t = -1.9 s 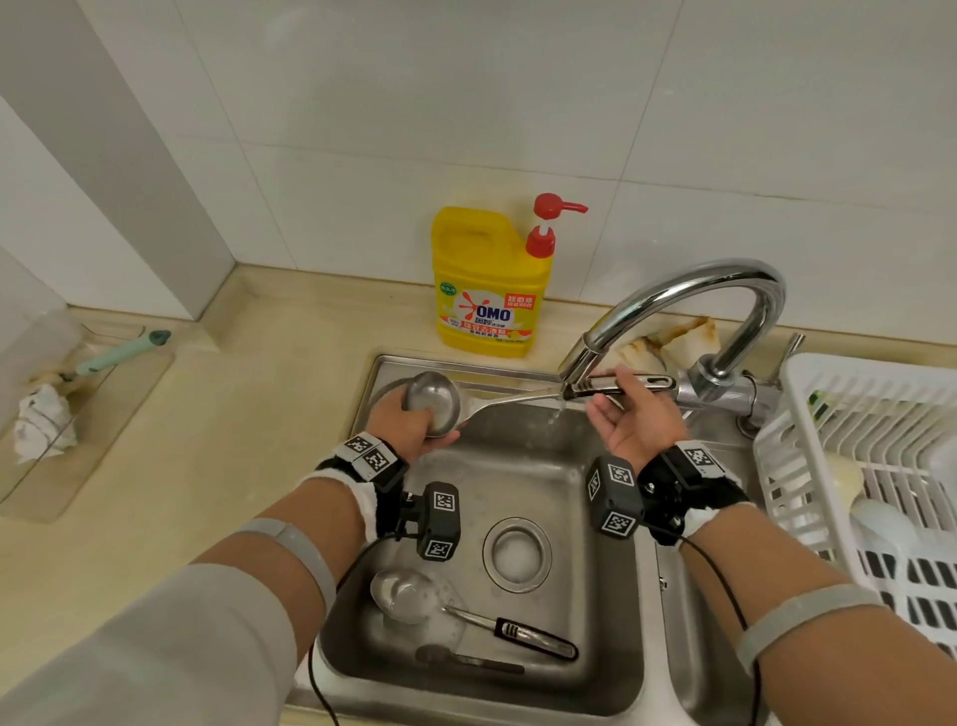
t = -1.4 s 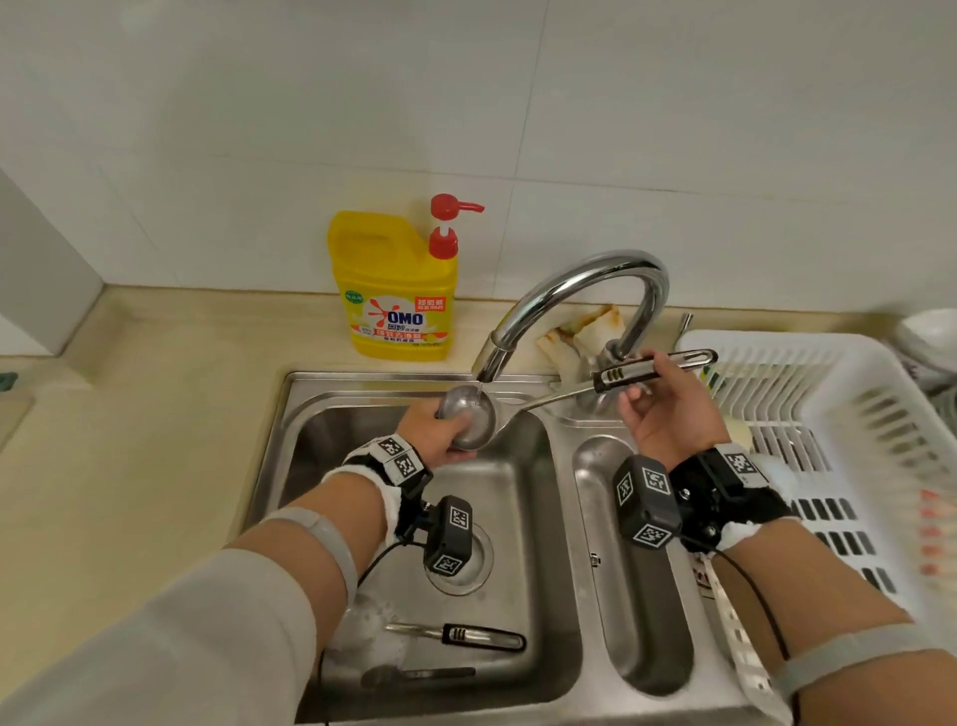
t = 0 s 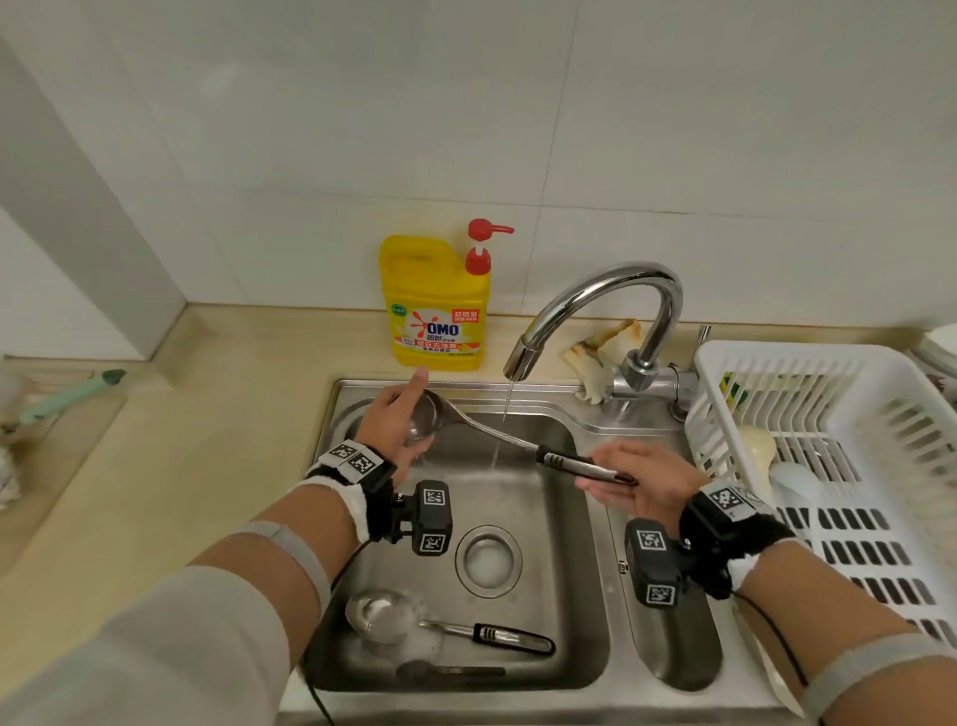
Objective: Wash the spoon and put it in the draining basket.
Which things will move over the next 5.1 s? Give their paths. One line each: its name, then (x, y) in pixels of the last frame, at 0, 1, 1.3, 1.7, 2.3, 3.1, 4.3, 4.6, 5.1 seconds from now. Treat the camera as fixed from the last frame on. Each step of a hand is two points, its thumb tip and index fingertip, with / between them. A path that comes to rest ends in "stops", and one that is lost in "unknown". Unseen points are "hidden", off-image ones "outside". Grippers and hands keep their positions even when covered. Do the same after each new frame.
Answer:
steel ladle with black handle: (516, 442) (731, 393) (880, 440) (892, 495) (903, 487) hidden (881, 494) stops
large steel serving spoon with black handle: (452, 629) (452, 629) (452, 629) (452, 629) (452, 629) (452, 629) (499, 523) (544, 476) (555, 447)
left hand: (427, 369)/(423, 384) (600, 417)/(594, 429) (806, 441)/(798, 449) (848, 460)/(843, 466) (812, 452)/(808, 456) (410, 540)/(418, 544) (424, 511)/(413, 486) (456, 478)/(462, 477) (469, 468)/(465, 468)
right hand: (594, 460)/(586, 458) (731, 407)/(740, 419) (881, 458)/(890, 468) (891, 526)/(894, 518) (902, 498)/(908, 497) (481, 587)/(482, 584) (522, 507)/(506, 516) (579, 464)/(572, 460) (617, 433)/(598, 439)

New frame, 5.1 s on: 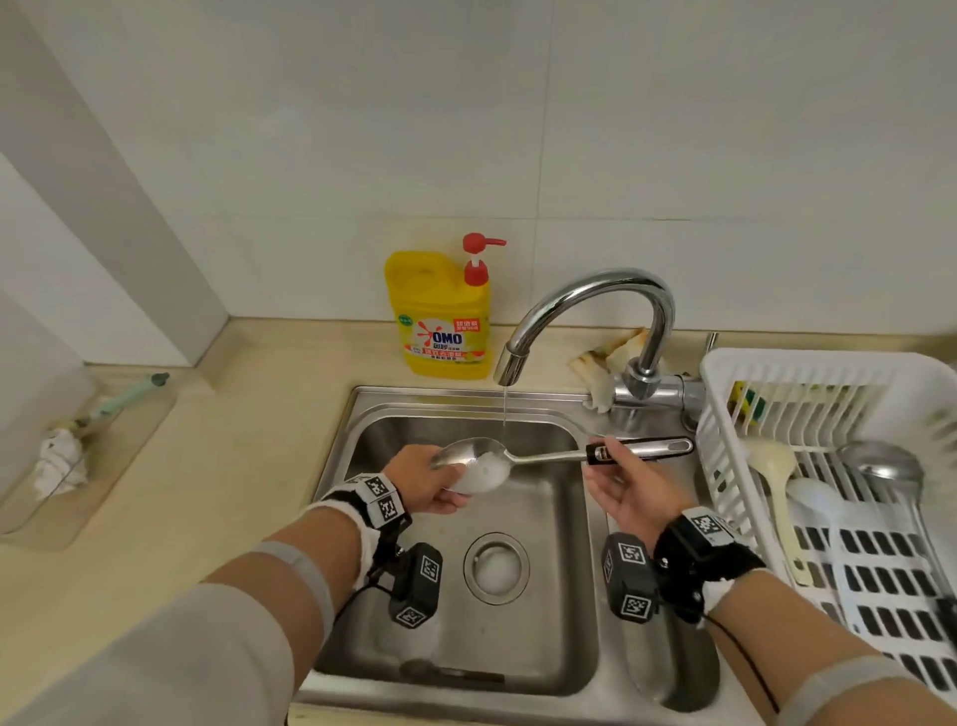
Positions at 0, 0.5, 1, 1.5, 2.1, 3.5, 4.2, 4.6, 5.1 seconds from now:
large steel serving spoon with black handle: (561, 455) (576, 433) (577, 438) (586, 432) (598, 431) (577, 431) (541, 410) (553, 407) (590, 403)
left hand: (463, 470)/(461, 470) (495, 447)/(485, 436) (494, 423)/(485, 426) (496, 428)/(496, 407) (503, 423)/(497, 417) (490, 409)/(484, 416) (469, 388)/(454, 410) (480, 390)/(477, 418) (480, 415)/(487, 415)
right hand: (606, 439)/(590, 446) (612, 416)/(602, 417) (612, 416)/(600, 418) (625, 407)/(615, 414) (636, 402)/(627, 411) (606, 420)/(602, 405) (568, 391)/(566, 380) (579, 388)/(577, 377) (621, 382)/(617, 372)

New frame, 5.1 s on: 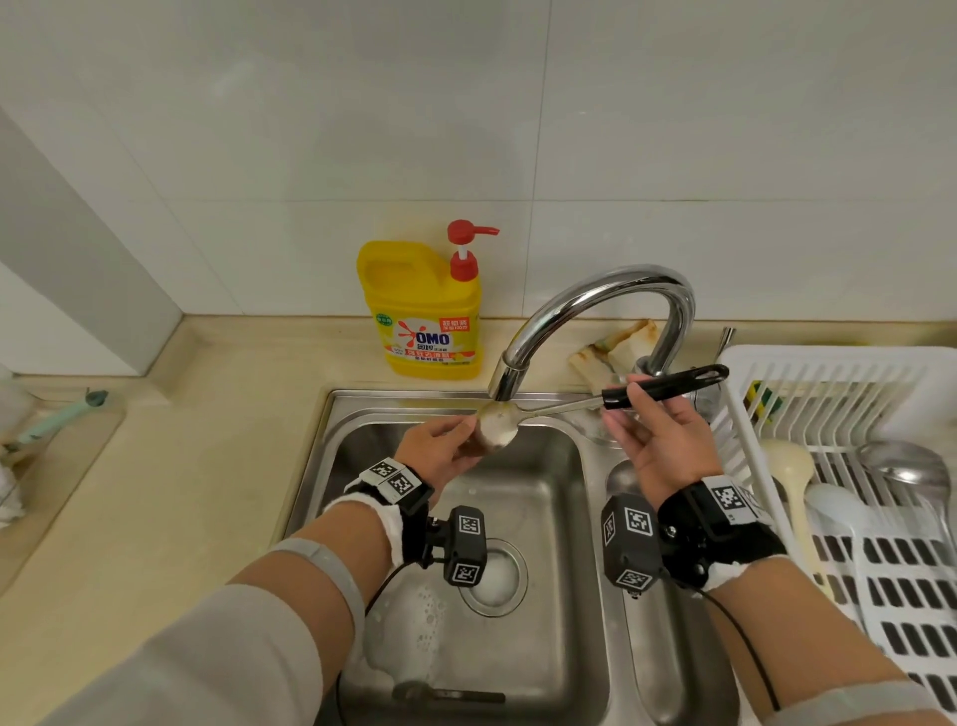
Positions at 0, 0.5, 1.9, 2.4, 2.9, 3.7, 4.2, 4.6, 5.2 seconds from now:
large steel serving spoon with black handle: (591, 401) (597, 399) (481, 418) (424, 422) (415, 426) (442, 422) (526, 419) (567, 408) (590, 425)
left hand: (473, 425)/(480, 424) (493, 416)/(487, 419) (363, 415)/(368, 414) (308, 402)/(320, 427) (320, 453)/(314, 433) (351, 440)/(340, 429) (420, 434)/(422, 422) (459, 440)/(458, 410) (475, 427)/(481, 435)
right hand: (633, 392)/(628, 379) (640, 390)/(635, 376) (553, 412)/(543, 415) (507, 399)/(490, 409) (504, 407)/(502, 406) (514, 393)/(502, 404) (604, 387)/(586, 393) (648, 376)/(627, 379) (668, 385)/(644, 395)

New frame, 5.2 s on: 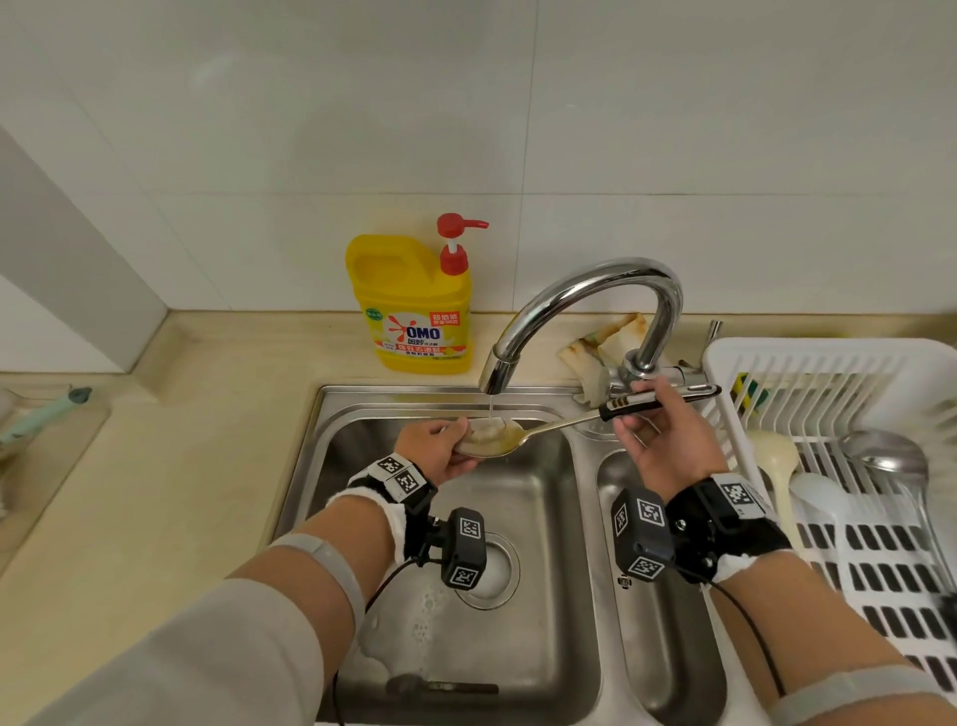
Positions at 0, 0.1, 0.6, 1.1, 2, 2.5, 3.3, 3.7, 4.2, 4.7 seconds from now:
large steel serving spoon with black handle: (580, 418) (565, 420) (468, 413) (521, 413) (482, 523) (760, 500) (867, 515) (860, 521) (900, 598) (900, 598)
left hand: (466, 422)/(472, 430) (447, 421)/(451, 427) (357, 402)/(360, 408) (416, 389)/(401, 401) (395, 469)/(404, 445) (607, 504)/(614, 508) (883, 486)/(866, 493) (875, 481)/(866, 489) (839, 477)/(832, 484) (774, 453)/(779, 453)
right hand: (656, 377)/(633, 388) (634, 387)/(613, 394) (539, 401)/(533, 411) (587, 413)/(584, 407) (488, 557)/(496, 554) (785, 556)/(792, 559) (890, 544)/(906, 551) (893, 538)/(895, 535) (843, 600)/(851, 606) (863, 469)/(859, 485)

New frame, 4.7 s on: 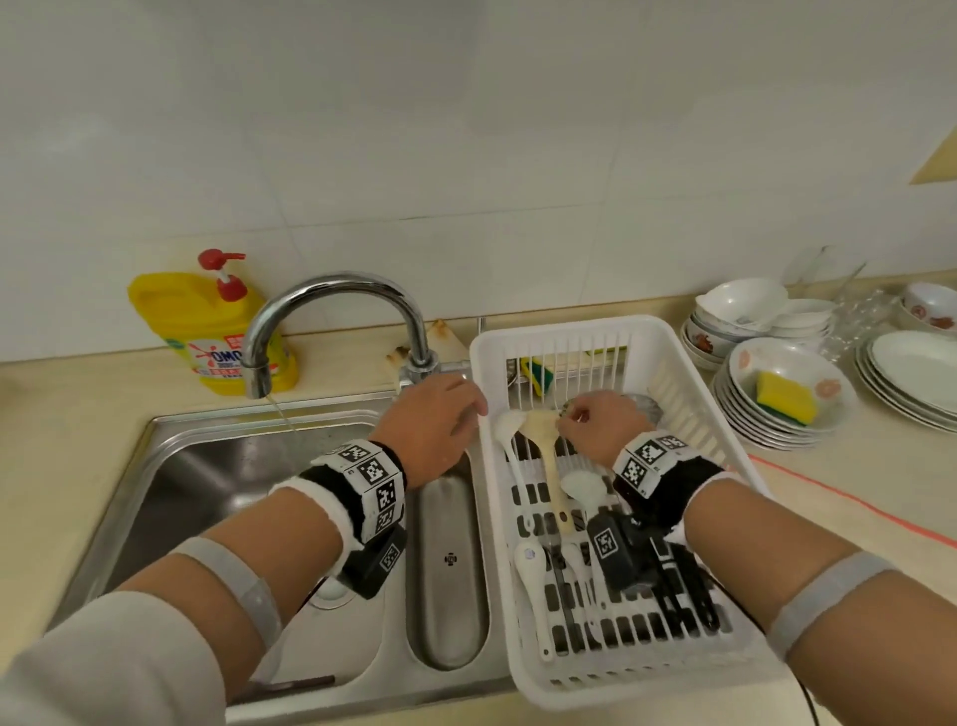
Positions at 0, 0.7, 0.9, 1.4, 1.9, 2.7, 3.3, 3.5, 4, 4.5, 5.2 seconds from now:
small metal spoon: (287, 686) (287, 686) (287, 686) (304, 697) (285, 553) (338, 433) (345, 432) (341, 431) (292, 434) (290, 430) (330, 430)
left hand: (473, 415)/(484, 415) (167, 566)/(185, 566) (131, 565)/(149, 567) (107, 571)/(120, 570) (197, 528)/(209, 512) (273, 424)/(290, 426) (293, 436)/(299, 433) (284, 432)/(295, 429) (229, 437)/(237, 431) (228, 437)/(242, 428) (267, 429)/(282, 427)
right hand: (561, 421)/(564, 434) (278, 620)/(281, 613) (280, 655)/(282, 655) (276, 697)/(288, 692) (277, 548)/(262, 552) (339, 423)/(337, 425) (352, 417)/(339, 419) (348, 417)/(335, 420) (296, 422)/(289, 422) (297, 411)/(285, 416) (332, 413)/(322, 413)

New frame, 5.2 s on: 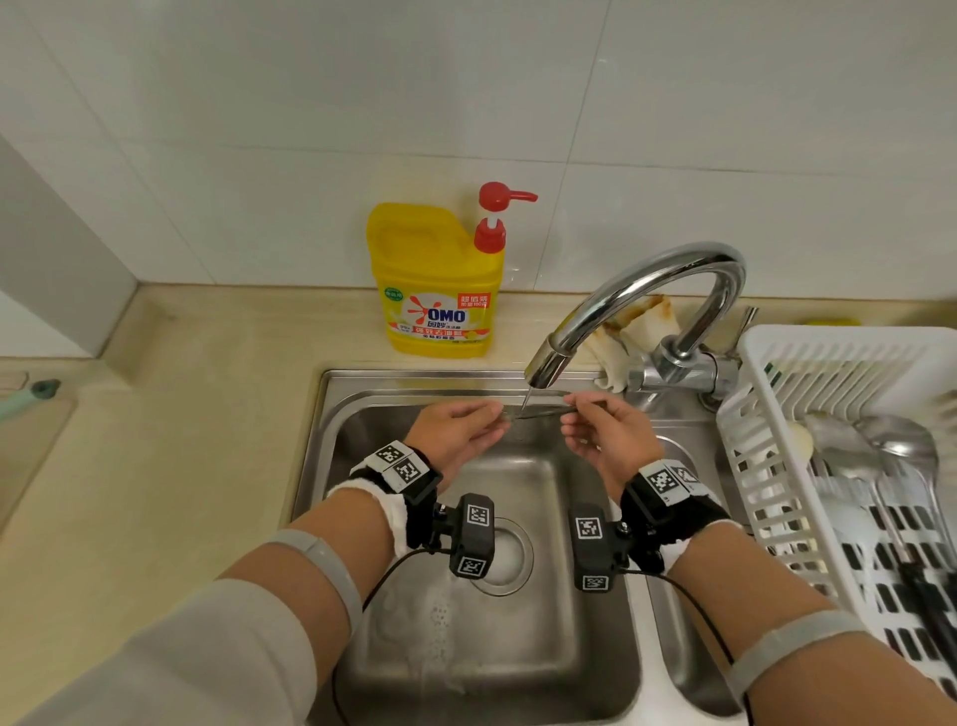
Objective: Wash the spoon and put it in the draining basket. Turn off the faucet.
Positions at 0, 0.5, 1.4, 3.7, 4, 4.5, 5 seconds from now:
small metal spoon: (538, 413) (510, 406) (559, 405) (901, 617) (892, 618) (878, 611) (878, 611)
chrome faucet lever: (748, 320) (748, 320) (748, 320) (748, 320) (748, 320) (748, 320) (737, 339)
left hand: (497, 412)/(501, 408) (456, 413)/(471, 402) (503, 406)/(512, 402) (912, 489)/(922, 485) (897, 484)/(905, 483) (832, 432)/(842, 434) (732, 398)/(733, 395)
right hand: (578, 404)/(565, 402) (551, 402)/(533, 401) (608, 404)/(588, 400) (915, 610)/(906, 597) (903, 619)/(917, 614) (944, 463)/(929, 469) (753, 349)/(731, 313)

